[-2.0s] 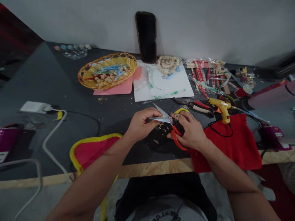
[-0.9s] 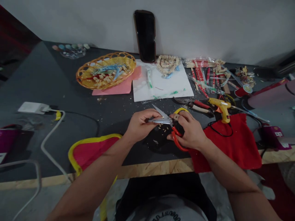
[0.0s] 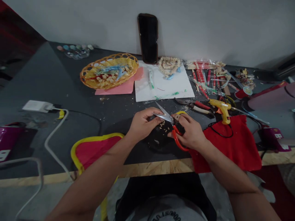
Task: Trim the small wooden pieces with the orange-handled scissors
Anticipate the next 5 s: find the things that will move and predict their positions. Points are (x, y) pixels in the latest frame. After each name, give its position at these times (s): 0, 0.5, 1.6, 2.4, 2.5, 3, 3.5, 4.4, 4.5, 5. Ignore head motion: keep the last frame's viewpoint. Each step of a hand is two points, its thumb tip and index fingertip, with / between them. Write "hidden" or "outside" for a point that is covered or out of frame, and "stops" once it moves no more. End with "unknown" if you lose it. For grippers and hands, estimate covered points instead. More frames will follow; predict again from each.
left hand: (164, 117)/(163, 117) (159, 122)/(163, 122) (159, 120)/(164, 121) (164, 118)/(165, 118) (164, 119)/(165, 119) (160, 121)/(165, 122) (164, 120)/(165, 120) stops

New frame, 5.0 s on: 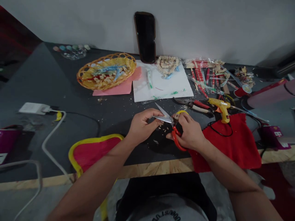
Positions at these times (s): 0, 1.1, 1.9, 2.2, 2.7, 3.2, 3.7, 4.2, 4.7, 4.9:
orange and yellow handled scissors: (174, 122) (174, 123) (180, 112) (184, 108) (182, 109) stops
left hand: (162, 119)/(164, 118) (163, 118)/(164, 121) (154, 118)/(160, 117) (151, 116)/(159, 115) (157, 118)/(160, 119) (155, 121)/(157, 123) (156, 120)/(160, 121) (160, 122)/(162, 123) stops
right hand: (167, 133)/(172, 117) (169, 131)/(171, 118) (176, 119)/(180, 107) (181, 116)/(184, 103) (182, 118)/(182, 105) (182, 119)/(181, 107) stops

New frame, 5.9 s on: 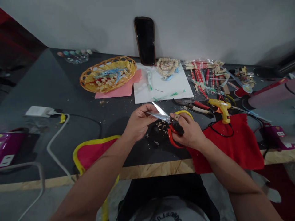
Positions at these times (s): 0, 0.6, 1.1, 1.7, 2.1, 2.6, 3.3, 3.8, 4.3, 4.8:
orange and yellow handled scissors: (171, 121) (172, 121) (175, 117) (172, 120) (174, 119) (184, 108) (182, 110) (179, 115) (172, 122) (171, 122)
left hand: (162, 118)/(156, 113) (161, 117)/(153, 112) (160, 113)/(149, 109) (160, 115)/(151, 109) (159, 114)/(149, 105) (159, 117)/(163, 117) (167, 118)/(165, 117) (157, 107)/(157, 109) (161, 113)/(160, 116) (161, 113)/(158, 118)
right hand: (172, 131)/(169, 115) (173, 130)/(170, 114) (177, 126)/(173, 112) (175, 129)/(170, 114) (177, 126)/(172, 113) (180, 118)/(184, 104) (179, 119)/(181, 104) (177, 124)/(177, 107) (173, 132)/(169, 115) (170, 133)/(167, 115)

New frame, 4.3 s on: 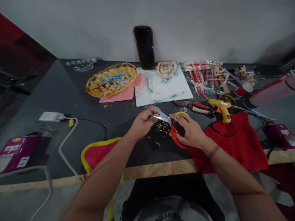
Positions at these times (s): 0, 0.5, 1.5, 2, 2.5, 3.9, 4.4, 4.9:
orange and yellow handled scissors: (172, 123) (171, 123) (181, 112) (182, 110) (183, 109) (185, 107) (182, 109) (182, 110)
left hand: (160, 114)/(160, 117) (161, 115)/(158, 119) (161, 115)/(160, 117) (157, 119)/(163, 120) (156, 118)/(162, 118) (158, 123)/(162, 124) (163, 127)/(165, 129) (161, 124)/(162, 127)
right hand: (173, 133)/(169, 116) (171, 133)/(167, 116) (177, 122)/(179, 106) (179, 119)/(182, 104) (179, 117)/(183, 102) (180, 115)/(185, 102) (178, 117)/(182, 104) (178, 118)/(180, 105)

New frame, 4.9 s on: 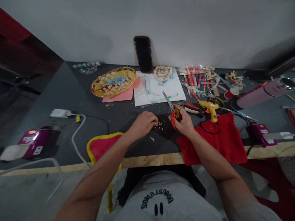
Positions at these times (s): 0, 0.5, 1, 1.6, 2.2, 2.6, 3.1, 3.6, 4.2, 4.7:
orange and yellow handled scissors: (174, 110) (168, 114) (173, 110) (184, 130) (183, 132) stops
red and white handled pruning shears: (188, 107) (188, 107) (188, 107) (188, 107) (188, 107) (184, 106) (168, 87) (165, 87) (169, 87) (169, 87)
left hand: (156, 122)/(157, 124) (127, 117)/(131, 117) (142, 117)/(147, 104) (143, 120)/(142, 105) (145, 133)/(145, 120) (140, 137)/(140, 126) (140, 138)/(140, 126) (138, 136)/(139, 125) (142, 136)/(143, 125) (142, 139)/(143, 128)
right hand: (170, 117)/(173, 105) (167, 121)/(168, 109) (174, 116)/(174, 106) (186, 136)/(184, 127) (194, 115)/(193, 111) (197, 112)/(194, 110) (180, 93)/(179, 90) (168, 95)/(166, 91) (152, 97)/(148, 87) (210, 112)/(214, 112)

